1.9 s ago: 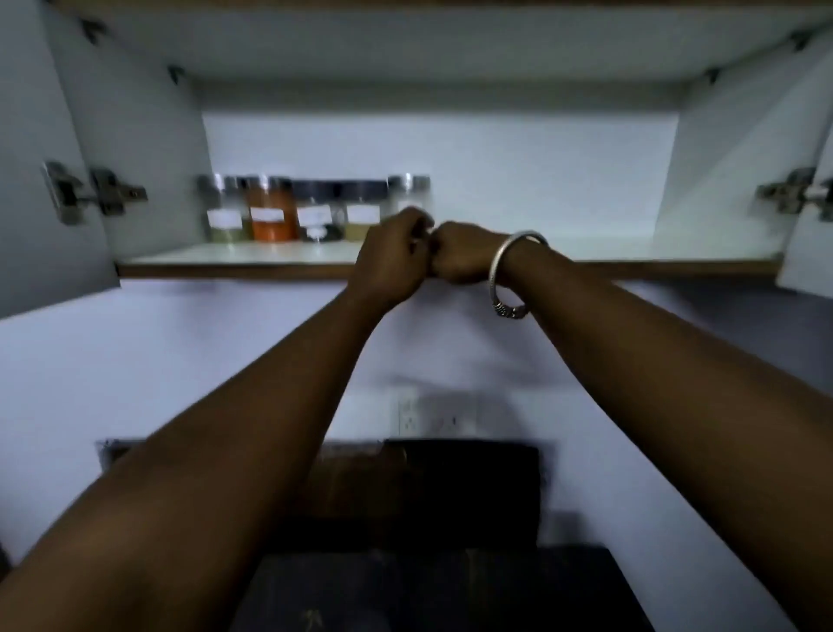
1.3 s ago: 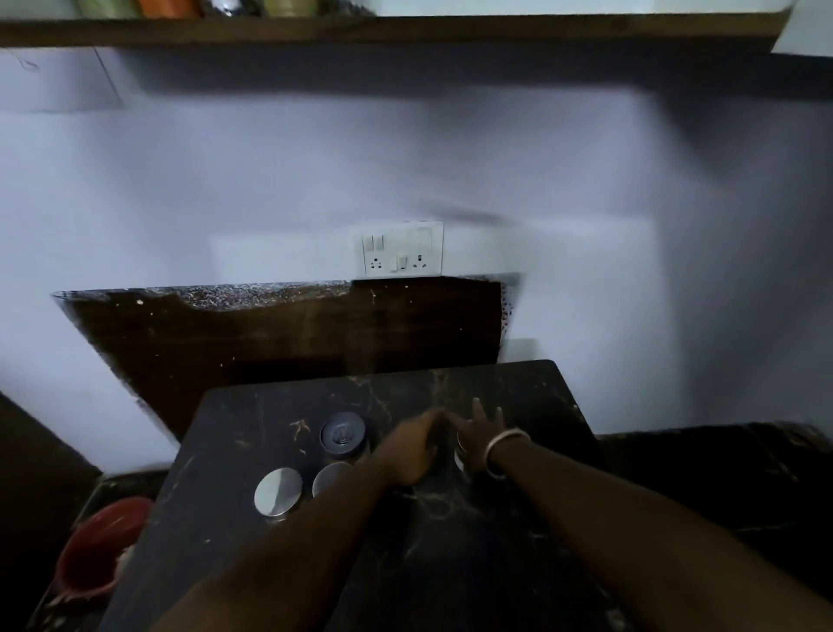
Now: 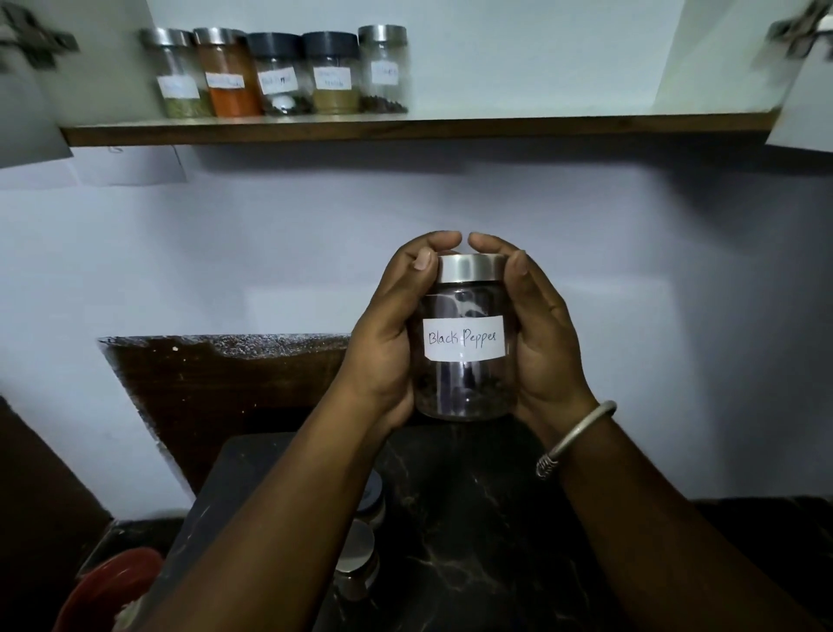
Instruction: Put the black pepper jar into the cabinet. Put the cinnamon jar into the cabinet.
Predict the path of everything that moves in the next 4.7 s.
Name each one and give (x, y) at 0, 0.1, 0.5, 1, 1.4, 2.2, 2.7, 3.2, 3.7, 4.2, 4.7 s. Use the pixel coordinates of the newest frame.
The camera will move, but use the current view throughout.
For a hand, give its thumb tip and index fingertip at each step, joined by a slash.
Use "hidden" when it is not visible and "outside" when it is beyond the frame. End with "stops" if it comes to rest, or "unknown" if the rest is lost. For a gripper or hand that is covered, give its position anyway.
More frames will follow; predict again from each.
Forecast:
black pepper jar: (465, 339) (466, 335) (474, 326) (474, 303) (464, 167) (451, 82) (435, 83) (432, 75) stops
cinnamon jar: (355, 560) (355, 560) (355, 560) (355, 560) (355, 560) (355, 560) (355, 560) (355, 560) (355, 560) (335, 564) (339, 480)
left hand: (430, 257)/(460, 246) (435, 251)/(462, 243) (447, 239)/(474, 233) (445, 213)/(471, 210) (444, 30)/(466, 39) (400, 93)/(408, 105) (401, 95)/(407, 106) (394, 52)/(412, 51) (325, 334)/(342, 328) (327, 555)/(338, 537) (335, 433)/(347, 414)
right hand: (511, 252)/(473, 245) (518, 245)/(476, 234) (535, 237)/(491, 217) (537, 212)/(492, 190) (480, 52)/(477, 7) (437, 31)/(445, 42) (422, 39)/(433, 39) (412, 20)/(414, 57) (334, 336)/(347, 338) (336, 588)/(337, 529) (339, 442)/(364, 417)

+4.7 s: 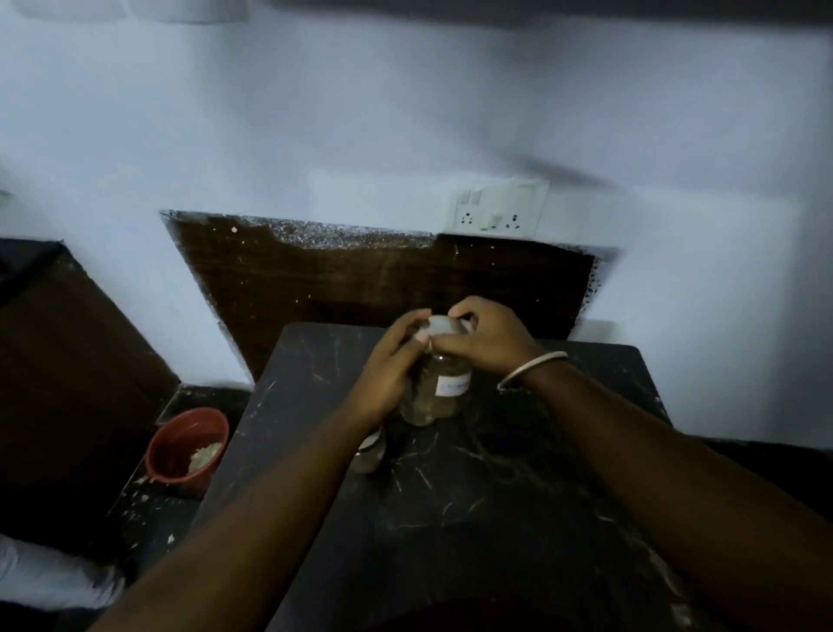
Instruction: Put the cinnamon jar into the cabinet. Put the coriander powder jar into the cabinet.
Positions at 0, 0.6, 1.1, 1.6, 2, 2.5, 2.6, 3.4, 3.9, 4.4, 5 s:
cinnamon jar: (439, 374) (602, 239) (656, 216) outside outside outside outside outside outside stops
coriander powder jar: (426, 395) (426, 395) (426, 395) (426, 395) (426, 395) (426, 395) (426, 395) (426, 395) (426, 395) (415, 398) (464, 410)
left hand: (422, 329)/(433, 312) (524, 122)/(577, 138) (582, 88)/(621, 127) outside outside outside outside outside outside (396, 382)/(406, 373) (442, 379)/(459, 371)
right hand: (428, 338)/(446, 318) (644, 152)/(598, 145) (726, 112)/(660, 106) outside outside outside outside outside outside (406, 392)/(399, 363) (441, 380)/(445, 375)

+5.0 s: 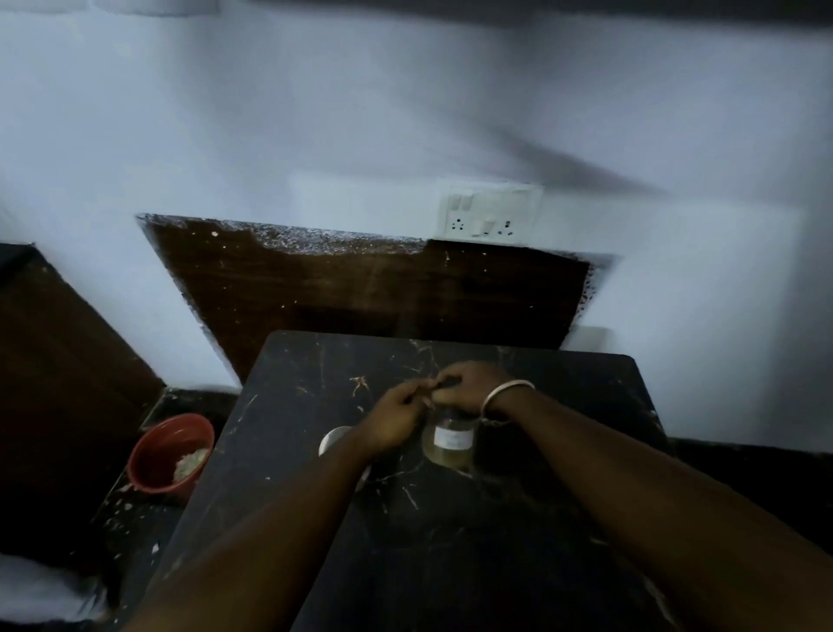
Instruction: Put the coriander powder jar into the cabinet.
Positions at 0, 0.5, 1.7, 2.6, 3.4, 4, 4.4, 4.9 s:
coriander powder jar: (452, 433) (639, 268) outside outside outside outside outside outside
left hand: (429, 399)/(447, 390) (520, 172)/(552, 179) outside/(736, 29) outside outside outside outside (505, 57)/outside
right hand: (427, 401)/(433, 392) (644, 152)/(595, 147) outside outside outside outside outside (481, 1)/(501, 18)

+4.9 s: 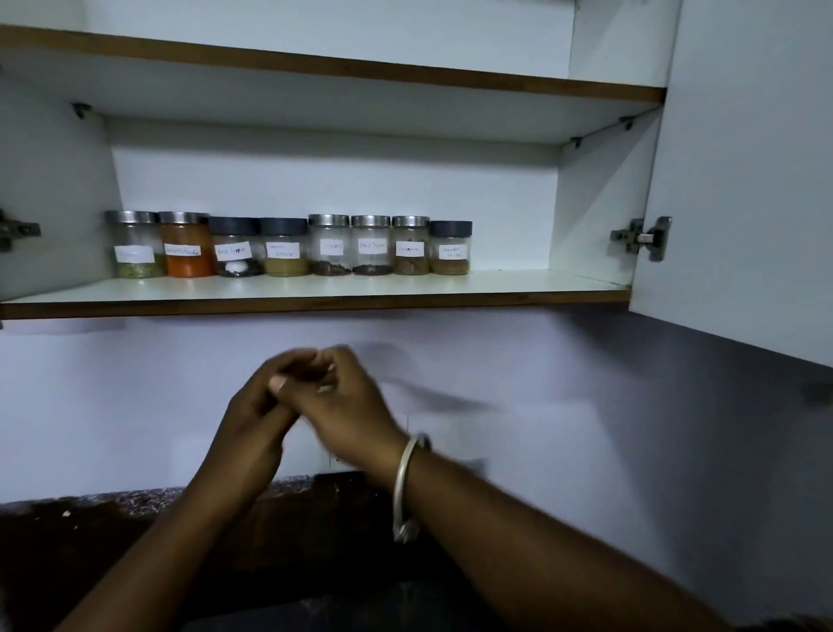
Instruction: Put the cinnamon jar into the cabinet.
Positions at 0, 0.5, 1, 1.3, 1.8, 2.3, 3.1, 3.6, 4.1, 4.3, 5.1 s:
cinnamon jar: hidden outside outside outside outside (340, 572) (390, 523) (402, 484) (491, 251) (502, 233) (488, 247)
left hand: (301, 392)/(319, 358) outside outside outside (207, 579)/(245, 559) (300, 485)/(344, 446) (349, 443)/(387, 416) (378, 399)/(394, 371) (447, 233)/(452, 234) (434, 261)/(428, 266) (426, 273)/(427, 273)
right hand: (271, 381)/(296, 372) outside outside outside (278, 574)/(266, 554) (391, 477)/(378, 440) (430, 450)/(416, 406) (425, 427)/(420, 379) (478, 237)/(498, 210) (486, 221)/(508, 201) (474, 235)/(504, 210)

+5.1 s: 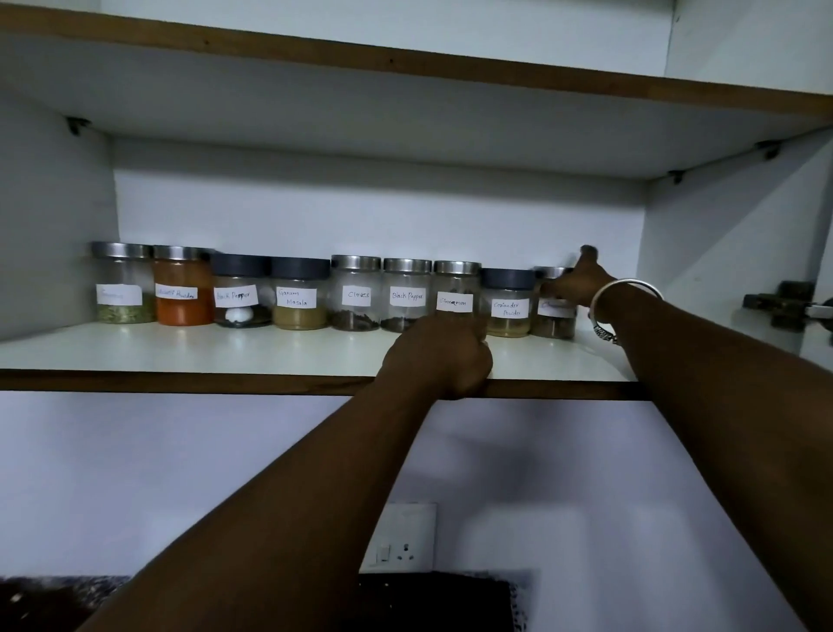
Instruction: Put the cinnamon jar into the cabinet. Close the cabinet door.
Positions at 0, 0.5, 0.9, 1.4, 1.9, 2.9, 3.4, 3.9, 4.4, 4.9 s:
left wooden cabinet door: hidden hidden hidden hidden hidden outside (80, 15) (57, 17) outside outside
left hand: (479, 343)/(480, 339) (454, 286)/(476, 300) unknown
right hand: (537, 288)/(575, 258) (449, 253)/(420, 282) unknown

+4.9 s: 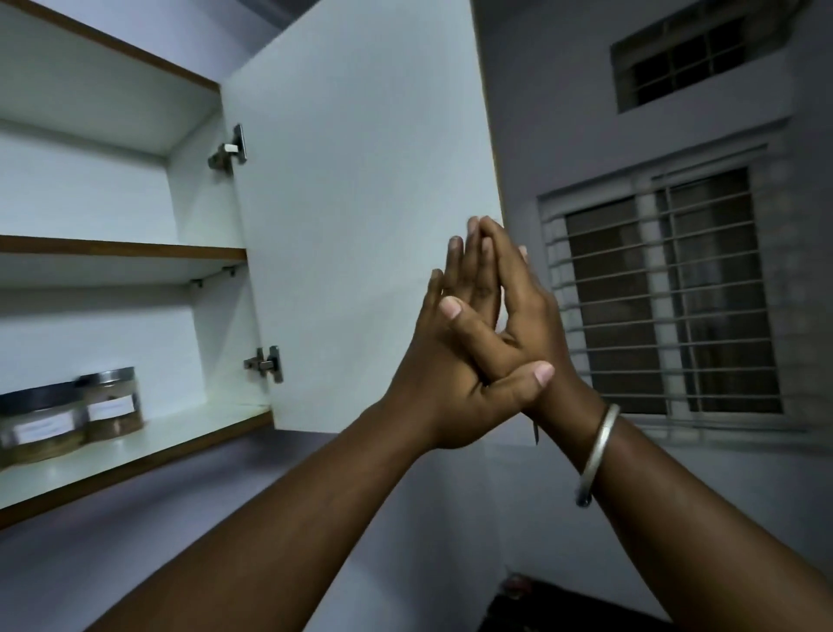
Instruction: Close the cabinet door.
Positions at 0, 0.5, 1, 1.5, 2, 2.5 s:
right wooden cabinet door: (371, 215) (357, 214) (101, 255) (99, 257) (95, 284) (88, 291)
left hand: (545, 356)/(491, 247) (558, 349)/(485, 251) outside outside outside outside
right hand: (450, 295)/(485, 217) (461, 304)/(477, 237) outside outside outside outside

